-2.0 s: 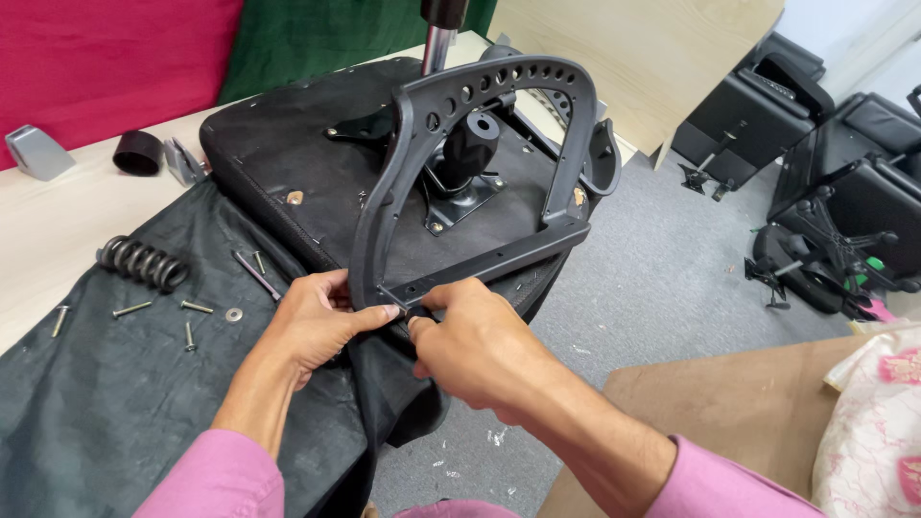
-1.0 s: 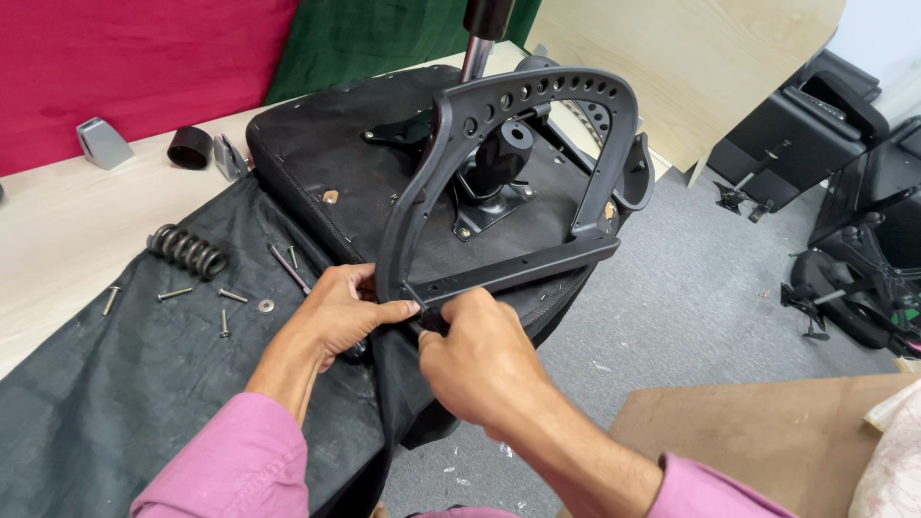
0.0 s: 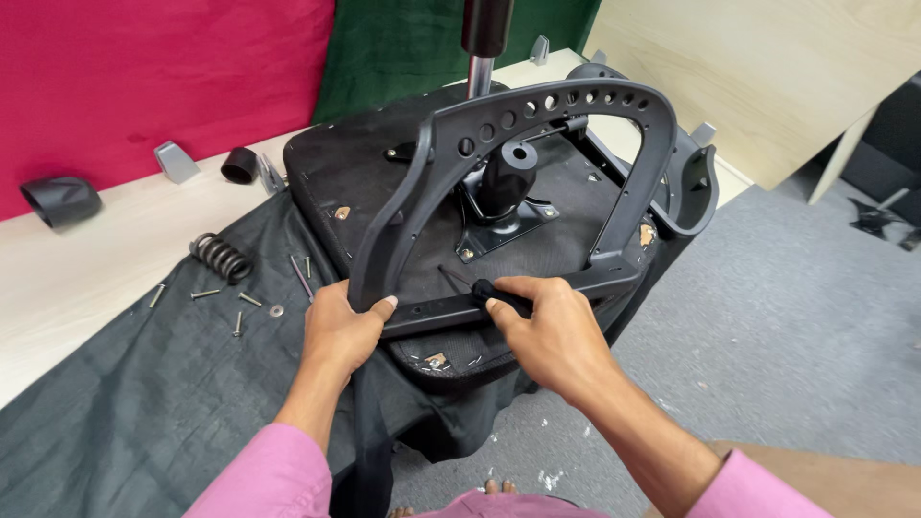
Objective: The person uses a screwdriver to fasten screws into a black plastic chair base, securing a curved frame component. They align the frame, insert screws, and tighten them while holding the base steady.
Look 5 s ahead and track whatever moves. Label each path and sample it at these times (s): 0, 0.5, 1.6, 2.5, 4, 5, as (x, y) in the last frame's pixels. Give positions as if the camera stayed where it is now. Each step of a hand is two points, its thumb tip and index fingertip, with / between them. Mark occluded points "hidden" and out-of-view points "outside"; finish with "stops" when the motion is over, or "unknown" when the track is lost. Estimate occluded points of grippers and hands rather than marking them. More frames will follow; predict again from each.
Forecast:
black curved perforated armrest frame: (497, 115) (505, 108) (516, 115) (525, 113) (525, 113) (498, 121)
black-handled screwdriver: (486, 292) (500, 259) (554, 252) (591, 269) (590, 267) (489, 283)
small silver screw: hidden hidden (495, 229) (497, 237) (490, 240) (419, 248)
left hand: (391, 301)/(383, 291) (383, 291)/(362, 288) (424, 263)/(402, 265) (475, 240)/(467, 231) (459, 237)/(459, 237) (409, 254)/(407, 243)
right hand: (493, 304)/(503, 282) (505, 273)/(505, 246) (579, 263)/(553, 247) (628, 277)/(591, 265) (621, 283)/(592, 264) (500, 298)/(501, 273)

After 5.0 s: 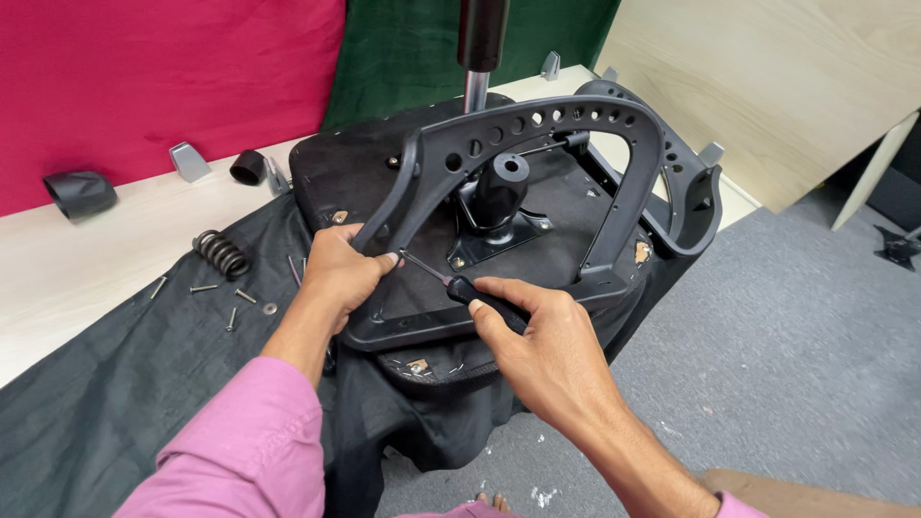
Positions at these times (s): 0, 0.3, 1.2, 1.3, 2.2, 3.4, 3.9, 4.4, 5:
black-handled screwdriver: (463, 291) (451, 289) (440, 286) (434, 287) (442, 278) (451, 275) (445, 268) (439, 274) (436, 267)
small silver screw: (401, 253) (400, 246) (400, 243) (393, 238) (393, 241) (400, 243) (394, 240) (394, 243) (386, 240)
left hand: (396, 259)/(396, 248) (402, 248)/(396, 238) (407, 243)/(393, 218) (402, 247)/(396, 233) (397, 250)/(390, 236) (404, 255)/(401, 237) (404, 256)/(400, 251) (405, 256)/(399, 244) (403, 259)/(408, 254)
right hand: (471, 306)/(479, 282) (453, 306)/(468, 285) (451, 298)/(465, 308) (435, 261)/(426, 307) (446, 300)/(476, 286) (473, 260)/(461, 283) (452, 266)/(456, 275) (423, 299)/(452, 279) (425, 258)/(439, 265)

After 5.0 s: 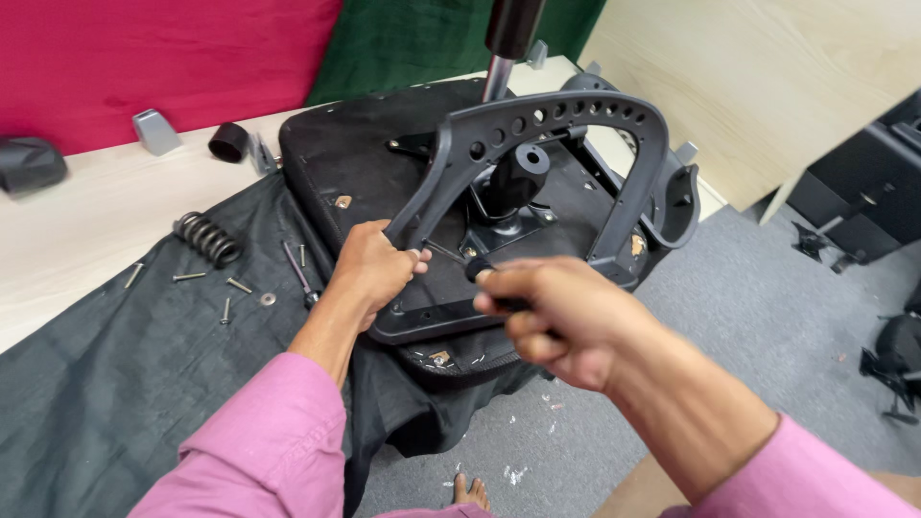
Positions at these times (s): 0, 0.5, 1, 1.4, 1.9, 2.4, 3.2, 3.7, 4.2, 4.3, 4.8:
black curved perforated armrest frame: (508, 122) (505, 116) (509, 119) (514, 118) (504, 113) (506, 121) (555, 142) (580, 129) (546, 122) (553, 122) (591, 136)
black-handled screwdriver: (479, 269) (471, 265) (483, 262) (487, 269) (466, 253) (481, 262) (516, 283) (524, 261) (509, 234) (508, 237) (570, 268)
small silver screw: (426, 240) (424, 240) (429, 242) (434, 242) (425, 239) (427, 244) (444, 244) (453, 244) (418, 236) (423, 233) (442, 239)
left hand: (420, 255)/(423, 250) (428, 252)/(426, 251) (422, 259)/(430, 250) (429, 259)/(434, 251) (430, 260)/(424, 250) (432, 257)/(420, 242) (441, 251)/(417, 250) (434, 262)/(406, 268) (394, 251)/(304, 265) (395, 255)/(316, 268) (452, 246)/(431, 241)
right hand: (475, 261)/(476, 266) (463, 294)/(490, 255) (469, 282)/(486, 255) (495, 252)/(488, 271) (481, 271)/(478, 256) (509, 248)/(507, 261) (527, 314)/(519, 271) (539, 288)/(519, 253) (519, 257)/(506, 221) (518, 258)/(504, 223) (602, 295)/(568, 261)

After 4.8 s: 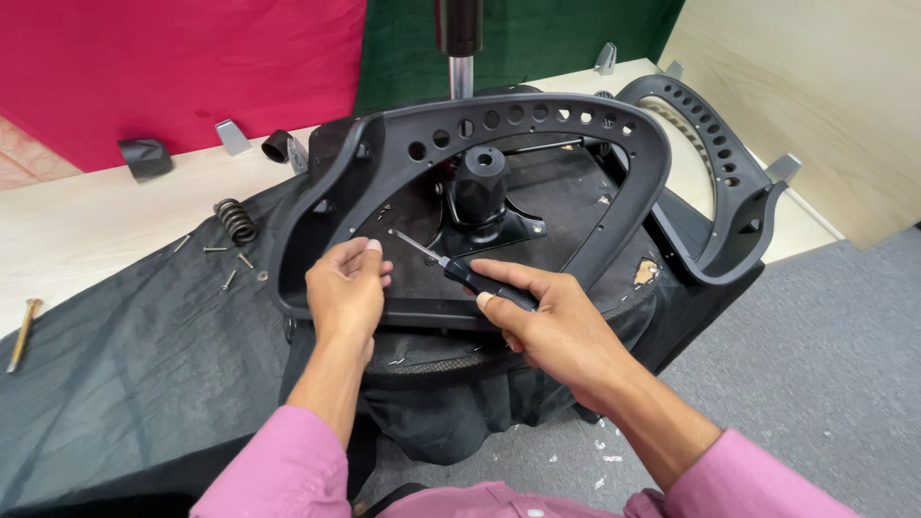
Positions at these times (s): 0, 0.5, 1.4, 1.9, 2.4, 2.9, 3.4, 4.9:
black-handled screwdriver: (460, 272) (465, 287) (470, 285) (469, 287) (465, 286) (473, 286) stops
left hand: (376, 244)/(370, 239) (383, 237)/(389, 235) (380, 234)/(388, 228) (384, 240)/(382, 233) (381, 244)/(382, 235) (392, 240)/(392, 230) stops
right hand: (483, 305)/(471, 267) (492, 318)/(473, 284) (497, 320)/(479, 282) (499, 328)/(482, 286) (492, 320)/(479, 287) (504, 328)/(488, 287) (503, 321)/(492, 287) (499, 328)/(488, 285)

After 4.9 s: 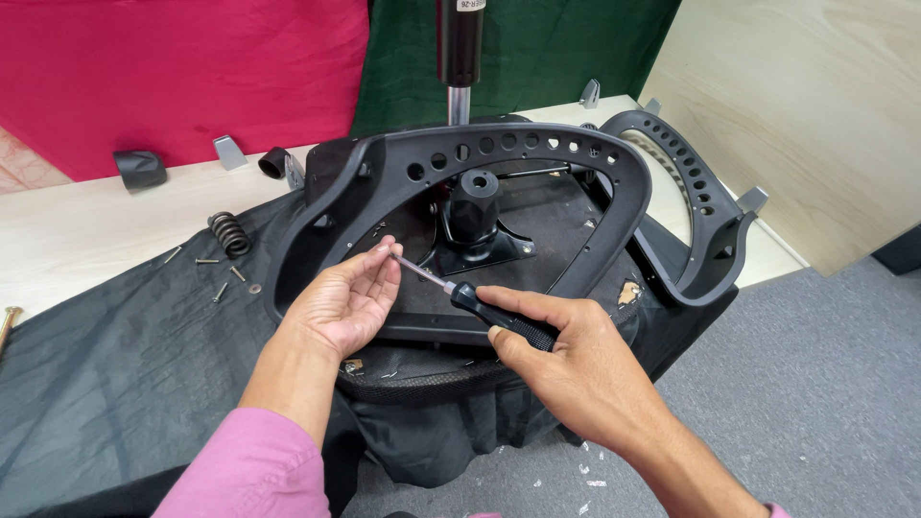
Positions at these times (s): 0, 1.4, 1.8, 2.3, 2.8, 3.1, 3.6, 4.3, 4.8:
black-handled screwdriver: (468, 296) (471, 265) (451, 223) (434, 213) (425, 219) (433, 239) (478, 251) (528, 261) (493, 222)
small silver screw: (393, 253) (404, 218) (419, 183) (411, 180) (394, 184) (399, 202) (441, 211) (472, 213) (441, 173)
left hand: (381, 249)/(384, 242) (388, 225)/(397, 221) (398, 177)/(421, 189) (395, 179)/(428, 193) (397, 175)/(426, 190) (414, 189)/(424, 196) (448, 206)/(457, 209) (469, 204)/(476, 208) (423, 190)/(437, 209)
right hand: (489, 334)/(479, 293) (503, 276)/(488, 261) (462, 246)/(468, 225) (440, 231)/(455, 215) (438, 243)/(447, 225) (449, 257)/(451, 249) (483, 274)/(491, 256) (539, 297)/(544, 264) (507, 254)/(509, 227)

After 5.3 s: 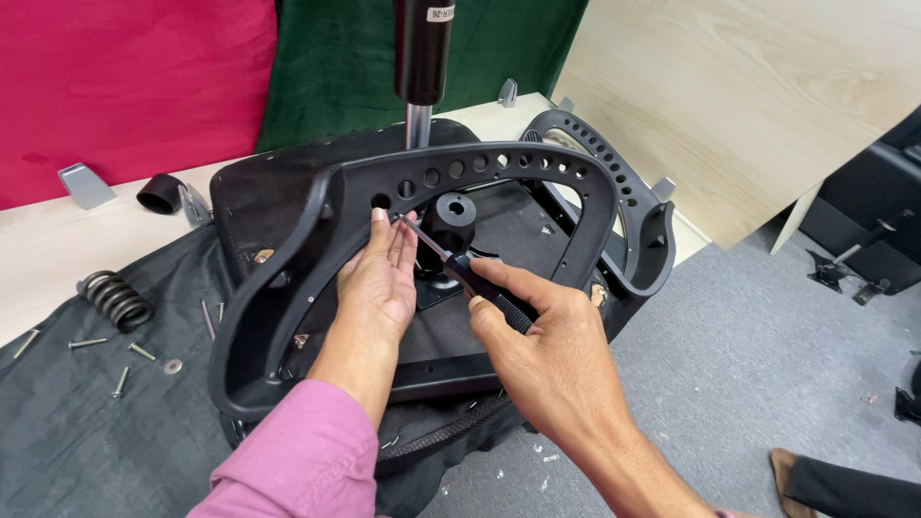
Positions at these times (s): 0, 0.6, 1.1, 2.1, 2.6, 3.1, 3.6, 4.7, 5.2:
black-handled screwdriver: (460, 266) (436, 267) (434, 264) (438, 255) (439, 249) (427, 251) (425, 248) (412, 261) (402, 263)
left hand: (379, 214)/(395, 220) (379, 214)/(399, 221) (394, 215)/(396, 217) (392, 222)/(398, 219) (395, 225)/(397, 221) (393, 221)/(399, 220) (391, 219)/(402, 220) (392, 217)/(403, 217) (391, 212)/(404, 217)
right hand: (484, 311)/(476, 267) (448, 299)/(454, 265) (447, 299)/(453, 265) (442, 277)/(469, 257) (455, 271)/(479, 271) (439, 267)/(462, 275) (429, 256)/(449, 239) (406, 283)/(430, 243) (403, 291)/(423, 269)

